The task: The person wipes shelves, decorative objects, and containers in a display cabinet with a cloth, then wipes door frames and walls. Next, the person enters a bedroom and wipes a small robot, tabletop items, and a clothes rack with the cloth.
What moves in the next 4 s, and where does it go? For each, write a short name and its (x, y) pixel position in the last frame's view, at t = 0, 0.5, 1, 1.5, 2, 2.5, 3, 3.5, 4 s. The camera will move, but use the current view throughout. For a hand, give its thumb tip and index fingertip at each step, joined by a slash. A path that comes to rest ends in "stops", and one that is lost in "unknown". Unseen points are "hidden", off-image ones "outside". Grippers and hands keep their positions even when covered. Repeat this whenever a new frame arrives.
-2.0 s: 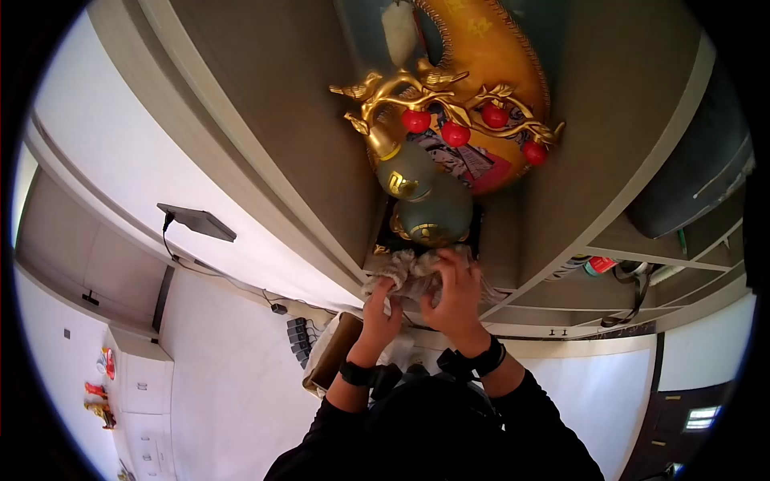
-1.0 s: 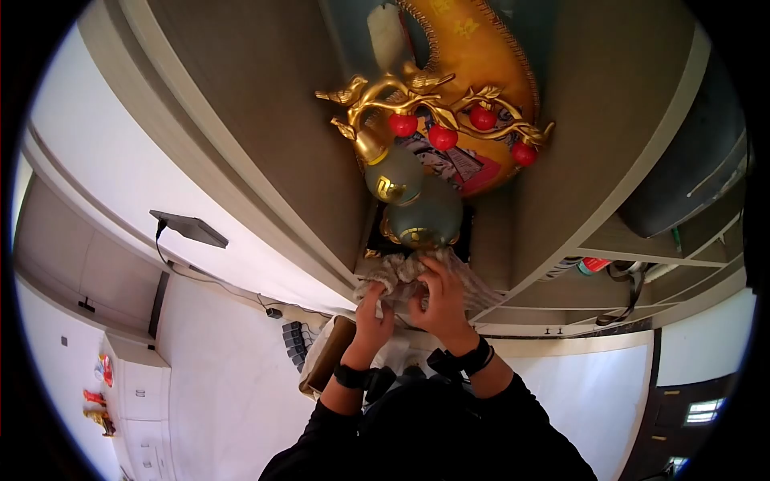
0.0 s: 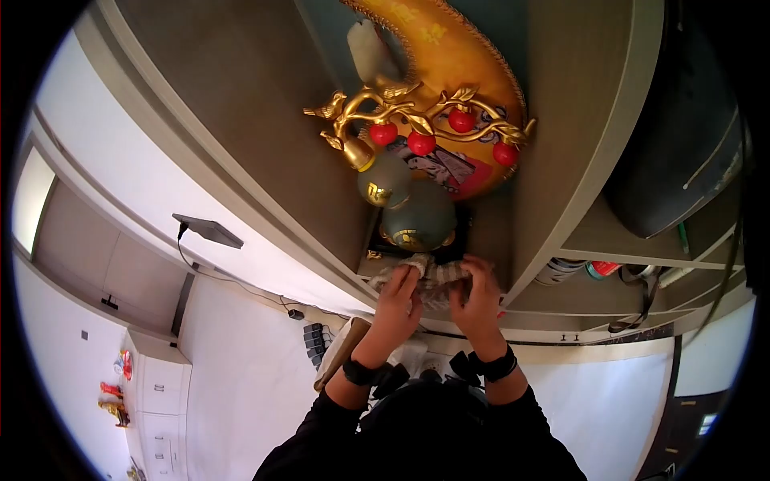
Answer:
striped beige cloth: (433, 277) (434, 271) (431, 273) (430, 270) (430, 272) (386, 279) (433, 296) (276, 250) (323, 265)
left hand: (415, 297)/(417, 270) (423, 290)/(422, 261) (426, 290)/(425, 259) (431, 287)/(427, 258) (420, 289)/(419, 261) (373, 289)/(370, 262) (416, 312)/(425, 291) (271, 293)/(232, 259) (330, 299)/(309, 271)
right hand: (461, 286)/(464, 267) (456, 278)/(459, 250) (451, 281)/(453, 250) (453, 281)/(453, 249) (454, 282)/(456, 250) (412, 302)/(407, 276) (451, 308)/(450, 289) (327, 277)/(311, 249) (337, 300)/(331, 272)

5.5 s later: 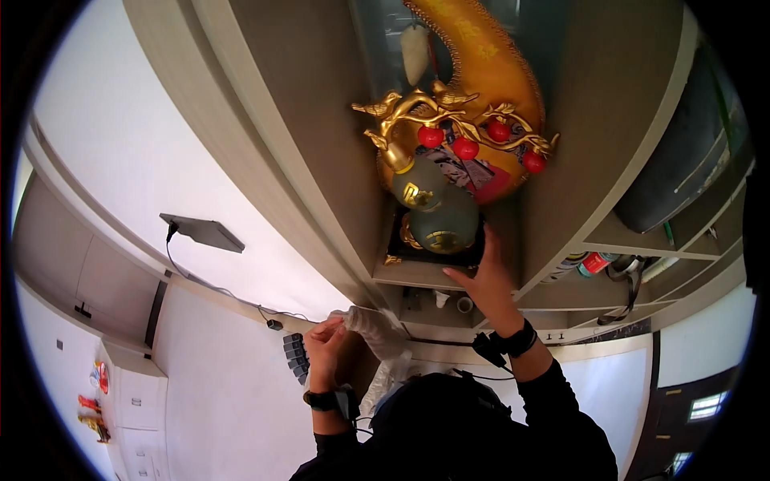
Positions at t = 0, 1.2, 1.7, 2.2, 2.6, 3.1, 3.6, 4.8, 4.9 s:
striped beige cloth: (375, 332) (443, 344) (502, 370) (568, 410) (582, 382) (574, 344) (605, 343) (579, 351) (564, 344)
ceramic jar lid with yellow rim: hidden hidden (570, 240) (570, 240) (570, 240) (570, 240) (570, 240) (583, 256) (599, 266)
left hand: (343, 329)/(341, 319) (429, 351)/(434, 346) (485, 380)/(487, 361) (569, 412)/(563, 403) (588, 376)/(589, 368) (576, 333)/(575, 309) (605, 324)/(590, 307) (563, 340)/(583, 321) (547, 336)/(565, 321)
right hand: (450, 270)/(486, 226) (432, 367)/(450, 346) (522, 365)/(506, 366) (583, 406)/(573, 410) (593, 388)/(589, 376) (605, 331)/(603, 325) (588, 234)/(590, 219) (594, 236)/(594, 225) (613, 242)/(614, 233)

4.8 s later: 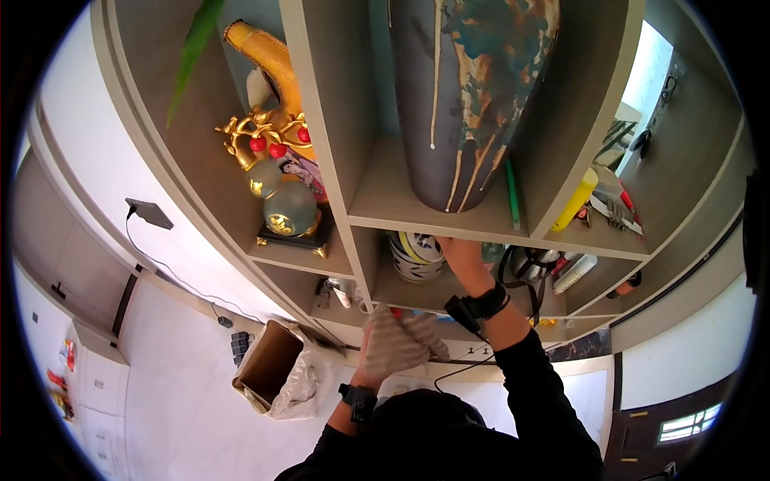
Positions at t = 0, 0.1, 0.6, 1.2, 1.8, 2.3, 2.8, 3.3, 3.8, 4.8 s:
striped beige cloth: (401, 340) (400, 334) (380, 289) (399, 301) (479, 343) (480, 344) (445, 336) (495, 349) (512, 355) (446, 299)
ceramic jar lid with yellow rim: (422, 247) (427, 254) (459, 305) (454, 323) (487, 336) (500, 331) (505, 335) (506, 337) (517, 336) (506, 326)
left hand: (376, 322)/(408, 309) (375, 321)/(403, 312) (397, 294)/(394, 279) (432, 322)/(425, 301) (470, 349)/(485, 312) (474, 354)/(479, 316) (461, 348)/(472, 333) (492, 341)/(491, 309) (510, 339)/(514, 310) (433, 314)/(434, 303)
right hand: (437, 228)/(438, 217) (446, 230)/(448, 221) (456, 305)/(453, 279) (469, 306)/(449, 301) (469, 346)/(478, 313) (495, 346)/(510, 318) (520, 334)/(529, 330) (506, 347)/(521, 330) (528, 335)/(532, 323) (509, 308)/(499, 301)

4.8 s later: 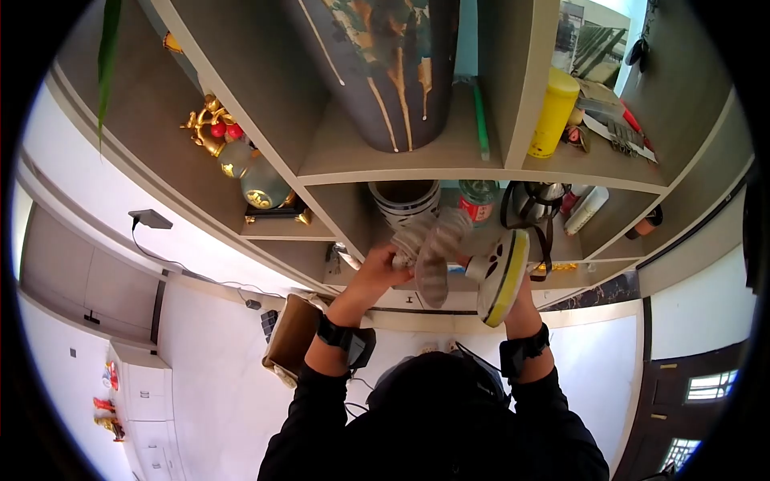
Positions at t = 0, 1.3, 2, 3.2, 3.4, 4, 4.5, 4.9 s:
striped beige cloth: (430, 250) (425, 297) (436, 297) (458, 245) (447, 257) (428, 293) (397, 270) (373, 278)
ceramic jar lid with yellow rim: (500, 277) (503, 288) (512, 277) (486, 279) (494, 264) (454, 271) (448, 255) (408, 264)
left hand: (415, 268)/(418, 256) (384, 265)/(415, 266) (433, 300)/(406, 261) (442, 265)/(454, 253) (430, 276)/(443, 264) (436, 284)/(433, 261) (417, 277)/(410, 259) (393, 282)/(381, 262)
right hand: (501, 255)/(489, 248) (502, 265)/(495, 255) (504, 264)/(495, 256) (504, 256)/(499, 256) (515, 246)/(506, 245) (481, 273)/(485, 259) (454, 248)/(457, 242) (431, 258)/(434, 249)

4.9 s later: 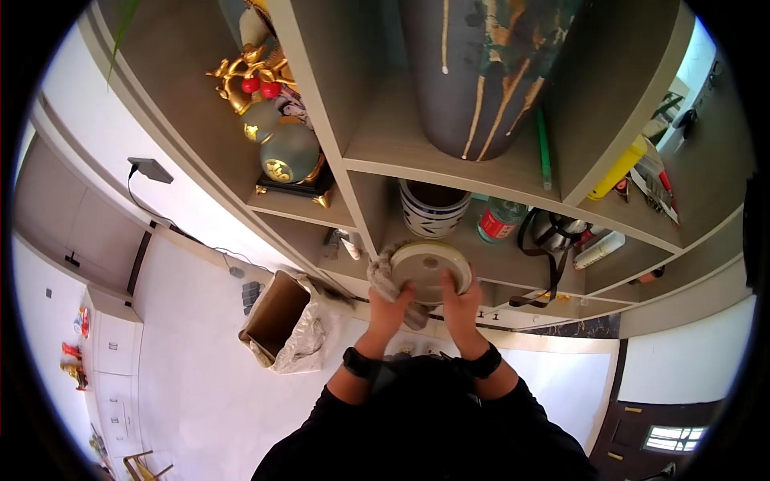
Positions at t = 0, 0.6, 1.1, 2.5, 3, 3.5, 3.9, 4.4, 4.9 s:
striped beige cloth: (389, 279) (389, 283) (401, 294) (427, 289) (399, 286) (346, 281) (318, 286) (304, 293) (313, 297)
ceramic jar lid with yellow rim: (430, 272) (433, 289) (448, 263) (444, 325) (441, 289) (428, 209) (431, 191) stops
left hand: (410, 287)/(400, 264) (407, 292)/(393, 265) (400, 295)/(402, 291) (441, 300)/(439, 291) (411, 283)/(407, 262) (331, 274)/(327, 258) (301, 278)/(297, 262) (285, 285)/(285, 269) (292, 289)/(293, 274)
right hand: (456, 270)/(458, 261) (443, 284)/(448, 270) (468, 251)/(458, 249) (472, 306)/(460, 311) (465, 264)/(453, 275) (445, 184)/(448, 164) (446, 169)/(447, 147) (438, 171)/(437, 157) (439, 170)/(438, 155)

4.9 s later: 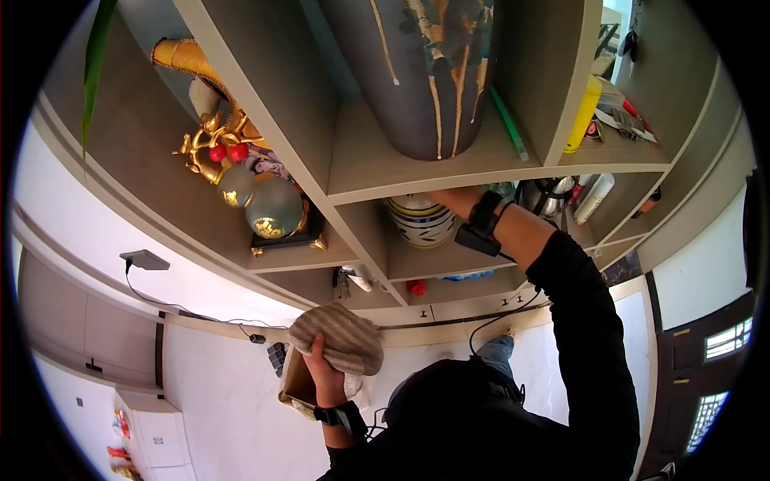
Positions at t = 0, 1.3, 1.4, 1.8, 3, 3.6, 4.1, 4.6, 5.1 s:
striped beige cloth: (339, 338) (388, 342) (387, 346) (388, 344) (413, 326) (441, 314) (481, 205) (514, 200) (493, 196)
left hand: (317, 336)/(313, 322) (375, 340)/(365, 322) (375, 343)/(367, 326) (374, 341)/(365, 324) (402, 324)/(395, 307) (430, 312)/(421, 291) (473, 184)/(461, 168) (491, 164)/(480, 150) (497, 162)/(481, 147)
right hand: (418, 179)/(413, 165) (425, 175)/(424, 153) (423, 175)/(421, 151) (432, 176)/(428, 155) (431, 185)/(427, 168) (501, 186)/(505, 167) (485, 183)/(494, 163) stops

